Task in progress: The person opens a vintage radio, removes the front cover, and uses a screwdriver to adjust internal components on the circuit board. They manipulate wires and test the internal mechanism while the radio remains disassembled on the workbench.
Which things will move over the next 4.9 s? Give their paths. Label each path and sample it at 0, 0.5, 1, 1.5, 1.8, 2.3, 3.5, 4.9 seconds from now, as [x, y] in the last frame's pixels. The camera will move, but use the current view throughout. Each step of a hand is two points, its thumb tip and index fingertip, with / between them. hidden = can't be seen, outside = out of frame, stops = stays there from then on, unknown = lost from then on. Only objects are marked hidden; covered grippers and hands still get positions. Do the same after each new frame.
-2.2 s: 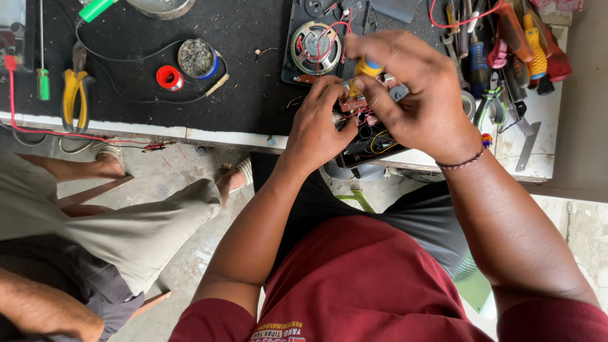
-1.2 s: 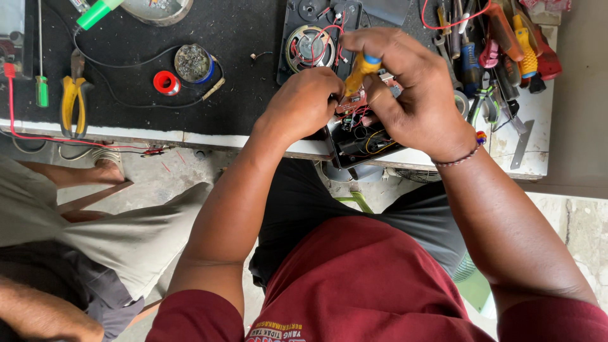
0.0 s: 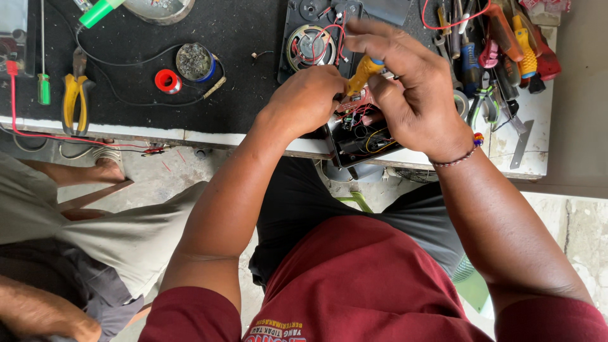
yellow screwdriver with blue cap: [359, 78] [355, 78] [360, 76] [361, 76] [363, 77] [369, 74] [442, 129] [439, 127]
left hand: [333, 101]/[339, 103] [336, 101]/[341, 100] [335, 99]/[339, 100] [333, 104]/[344, 100] [336, 104]/[347, 101] [335, 103]/[346, 100] [344, 106]/[336, 103] [298, 32]/[299, 31]
right hand: [385, 80]/[349, 46] [355, 70]/[348, 36] [343, 83]/[349, 40] [378, 70]/[361, 32] [378, 68]/[363, 34] [371, 65]/[374, 23] [425, 120]/[435, 99] [427, 122]/[431, 105]

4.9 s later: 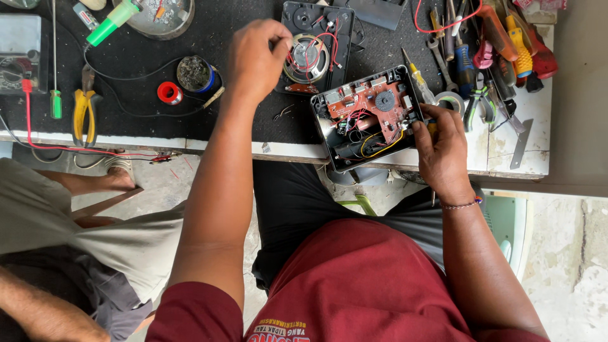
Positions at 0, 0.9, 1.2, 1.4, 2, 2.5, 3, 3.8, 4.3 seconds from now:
yellow screwdriver with blue cap: [431, 129] [432, 131] [432, 132] [433, 145] [429, 164] stops
left hand: [289, 41]/[290, 41] [325, 106]/[308, 83] [338, 145]/[307, 103] [325, 136]/[312, 96] [323, 102]/[328, 70] [335, 102]/[343, 71] [353, 91]/[361, 89] [350, 87]/[353, 86] [352, 88]/[353, 86]
right hand: [419, 124]/[423, 107] [418, 124]/[422, 107] [422, 124]/[422, 109] [413, 139]/[421, 122] [400, 156]/[418, 139] [399, 161]/[420, 141] [397, 163]/[415, 147] stops

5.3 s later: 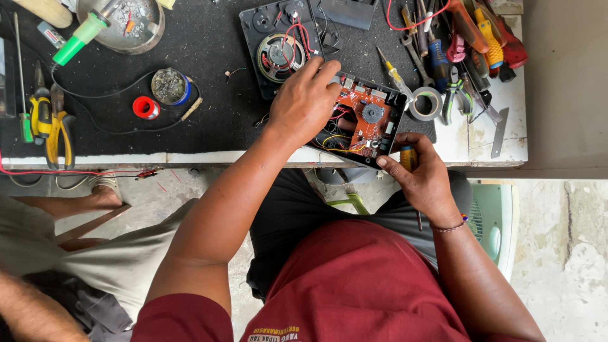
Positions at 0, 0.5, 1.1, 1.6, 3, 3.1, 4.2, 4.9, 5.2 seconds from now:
yellow screwdriver with blue cap: [408, 162] [413, 135] [414, 122] [414, 125] [414, 96] [414, 95] hidden hidden hidden
left hand: [330, 86]/[325, 92] [326, 98]/[329, 90] [318, 98]/[327, 83] [317, 101]/[334, 72] [320, 102]/[329, 64] [320, 102]/[328, 65] [302, 94]/[313, 70] [306, 92]/[310, 69] [303, 95]/[311, 74]
right hand: [381, 160]/[397, 144] [390, 135]/[412, 92] [395, 126]/[413, 74] [393, 123]/[408, 80] [364, 110]/[375, 83] [364, 111]/[376, 83] stops

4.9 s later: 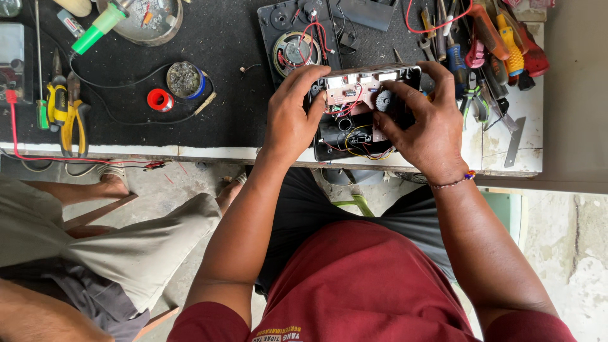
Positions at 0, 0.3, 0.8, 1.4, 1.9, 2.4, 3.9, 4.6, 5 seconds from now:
open radio body with circuit board: [365, 112] [367, 114] [369, 117] [369, 122] [370, 118] [370, 116] [368, 100] stops
yellow screwdriver with blue cap: hidden hidden [430, 108] [431, 112] [440, 104] [443, 104] [443, 117] [444, 114] [496, 98]
left hand: [322, 92]/[327, 69] [319, 96]/[328, 74] [320, 102]/[331, 90] [321, 114]/[333, 104] [326, 97]/[334, 84] [325, 95]/[333, 81] [373, 86]/[373, 50] [373, 77]/[380, 50] [373, 80]/[380, 52]
right hand: [377, 116]/[388, 83] [379, 119]/[391, 87] [388, 110]/[418, 69] [400, 106]/[413, 84] [415, 92]/[421, 73] [419, 90]/[423, 74] [410, 89]/[410, 79] [407, 95]/[412, 69] [521, 72]/[549, 71]

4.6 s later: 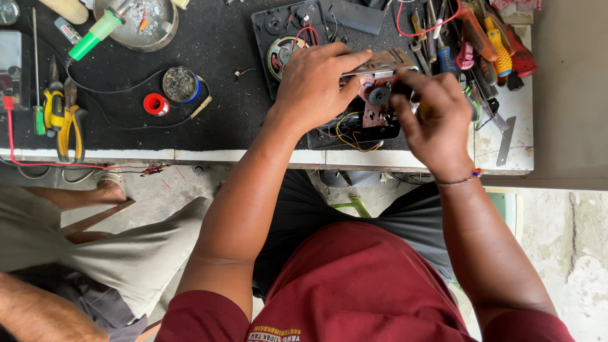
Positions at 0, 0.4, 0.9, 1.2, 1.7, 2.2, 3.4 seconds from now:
yellow screwdriver with blue cap: [427, 110] [470, 92] [509, 90] [465, 78] [439, 78] stops
thin clear and yellow tester screwdriver: hidden hidden hidden hidden [418, 103] [456, 87] [420, 92]
left hand: [364, 79]/[370, 53] [363, 82]/[370, 55] [366, 83]/[368, 55] [368, 87]/[368, 57] [368, 87]/[369, 56] [379, 81]/[366, 50] [381, 83]/[368, 50]
right hand: [396, 96]/[401, 71] [504, 71]/[530, 70] [552, 78]/[571, 72] [463, 88]/[483, 80] [407, 101]/[412, 92] [471, 98]/[465, 77] [412, 91]/[415, 78]

